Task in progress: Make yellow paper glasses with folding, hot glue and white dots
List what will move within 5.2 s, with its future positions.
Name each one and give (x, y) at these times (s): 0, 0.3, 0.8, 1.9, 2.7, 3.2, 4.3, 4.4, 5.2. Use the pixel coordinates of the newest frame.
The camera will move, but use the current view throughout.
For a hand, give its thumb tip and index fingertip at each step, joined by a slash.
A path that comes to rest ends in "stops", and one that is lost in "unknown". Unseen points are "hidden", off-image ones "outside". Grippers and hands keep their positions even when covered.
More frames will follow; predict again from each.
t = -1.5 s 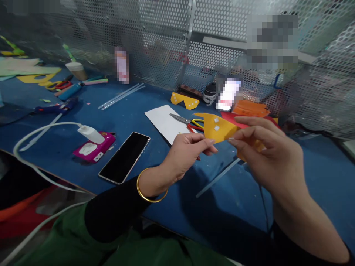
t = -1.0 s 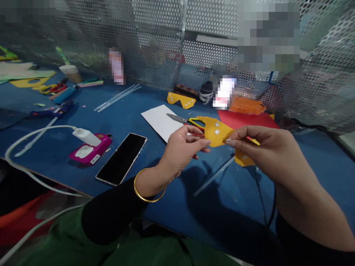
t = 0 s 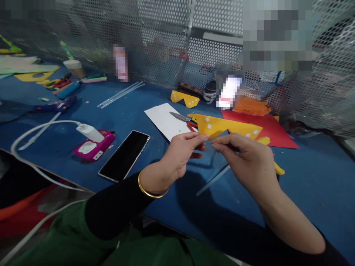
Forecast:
left hand: (210, 135)/(209, 139) (208, 132)/(208, 139) (208, 132)/(209, 137) (210, 133)/(211, 140) (216, 137)/(217, 139) (217, 138)/(217, 138) (215, 137)/(218, 138) (215, 137)/(218, 138) (212, 133)/(216, 134)
right hand: (216, 143)/(213, 145) (215, 143)/(213, 143) (218, 140)/(211, 137) (223, 135)/(222, 140) (220, 137)/(221, 143) (221, 136)/(223, 142) (221, 139)/(217, 137) (220, 139)/(216, 137) (221, 152)/(217, 132)

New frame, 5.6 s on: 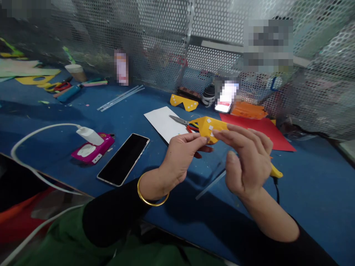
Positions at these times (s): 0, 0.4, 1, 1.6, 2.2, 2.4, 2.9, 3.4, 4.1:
yellow paper glasses with white dots: (221, 126) (222, 128) (228, 130) (224, 143) (225, 142) (223, 142) (224, 142) (221, 146) (223, 143)
left hand: (210, 137)/(214, 138) (212, 136)/(215, 138) (213, 135)/(213, 137) (220, 143)/(214, 144) (219, 137)/(214, 144) (221, 142)/(213, 145) (216, 133)/(212, 144) (215, 132)/(210, 138) (223, 145)/(207, 136)
right hand: (228, 152)/(218, 134) (220, 155)/(215, 135) (248, 140)/(238, 121) (228, 137)/(225, 143) (229, 136)/(226, 142) (227, 138)/(225, 143) (229, 138)/(225, 143) (225, 143)/(225, 148) (229, 140)/(226, 145)

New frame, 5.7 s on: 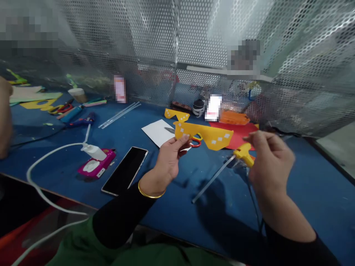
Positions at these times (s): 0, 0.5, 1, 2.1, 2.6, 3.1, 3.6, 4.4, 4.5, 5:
yellow paper glasses with white dots: (203, 134) (216, 125) (221, 122) (213, 129) (213, 131) (215, 129) stops
left hand: (191, 134)/(187, 137) (200, 125)/(198, 131) (202, 123)/(190, 124) (203, 128)/(196, 122) (195, 123)/(197, 123) (204, 130)/(197, 124) (202, 132)/(191, 123) (202, 133)/(190, 124) (202, 132)/(189, 123) (200, 130)/(189, 123)
right hand: (254, 132)/(247, 137) (226, 132)/(224, 131) (232, 129)/(232, 128) (236, 127)/(229, 128) (236, 128)/(233, 130) (238, 127)/(233, 130) (224, 133)/(227, 128) (236, 127)/(238, 127) (237, 126)/(237, 127) (226, 132)/(231, 127)

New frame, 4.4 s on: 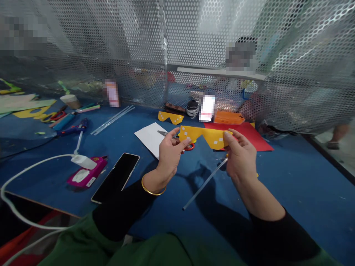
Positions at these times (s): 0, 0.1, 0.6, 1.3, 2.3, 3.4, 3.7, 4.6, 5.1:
left hand: (191, 138)/(180, 128) (191, 138)/(180, 128) (189, 136)/(179, 128) (181, 126)/(179, 131) (188, 135)/(185, 142) (189, 134)/(188, 139) (189, 135)/(188, 138) (188, 131)/(187, 138) (193, 142)/(191, 141)
right hand: (225, 131)/(228, 130) (226, 130)/(227, 131) (214, 137)/(222, 131) (209, 141)/(217, 133) (216, 136)/(221, 135) (215, 137)/(222, 133) (214, 138)/(221, 133) (223, 133)/(224, 132) (233, 129)/(239, 119)

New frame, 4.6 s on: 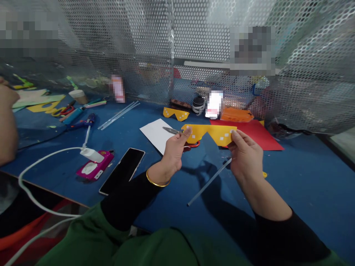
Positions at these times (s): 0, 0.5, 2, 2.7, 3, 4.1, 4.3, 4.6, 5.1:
yellow paper glasses with white dots: (209, 131) (207, 131) (173, 115) stops
yellow paper sheet: (262, 123) hidden hidden hidden hidden hidden hidden (266, 113) (289, 92)
left hand: (194, 127)/(193, 134) (199, 138)/(197, 137) (193, 142)/(193, 140) (193, 141)/(193, 140) (196, 143)/(194, 142) (195, 149)/(196, 147) (195, 149)/(196, 148) (195, 148)/(195, 148) (201, 138)/(200, 144)
right hand: (232, 130)/(232, 129) (242, 126)/(249, 115) (179, 113)/(181, 109) (211, 111)/(213, 109) (261, 132)/(264, 130) unknown

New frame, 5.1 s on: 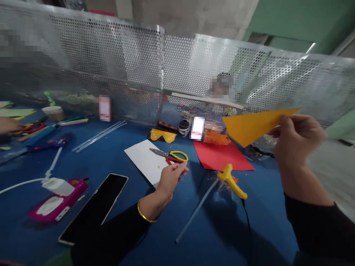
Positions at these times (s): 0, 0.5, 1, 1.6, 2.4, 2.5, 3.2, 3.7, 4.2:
yellow paper sheet: (252, 126) (208, 179) (197, 185) (169, 167) (172, 165) (175, 165) (182, 172) (191, 184) (188, 188)
scissors with red and yellow handles: (167, 155) (167, 155) hidden hidden hidden hidden (229, 169) (226, 178) (223, 179)
left hand: (189, 163)/(188, 168) (194, 181)/(194, 177) (178, 167)/(177, 162) (168, 172)/(169, 166) (171, 168)/(169, 162) (173, 166)/(171, 161) (179, 174)/(177, 169) (188, 187)/(188, 181) (190, 190)/(187, 183)
right hand: (280, 119)/(282, 122) (248, 169)/(249, 169) (211, 189)/(211, 195) (205, 192)/(203, 187) unknown

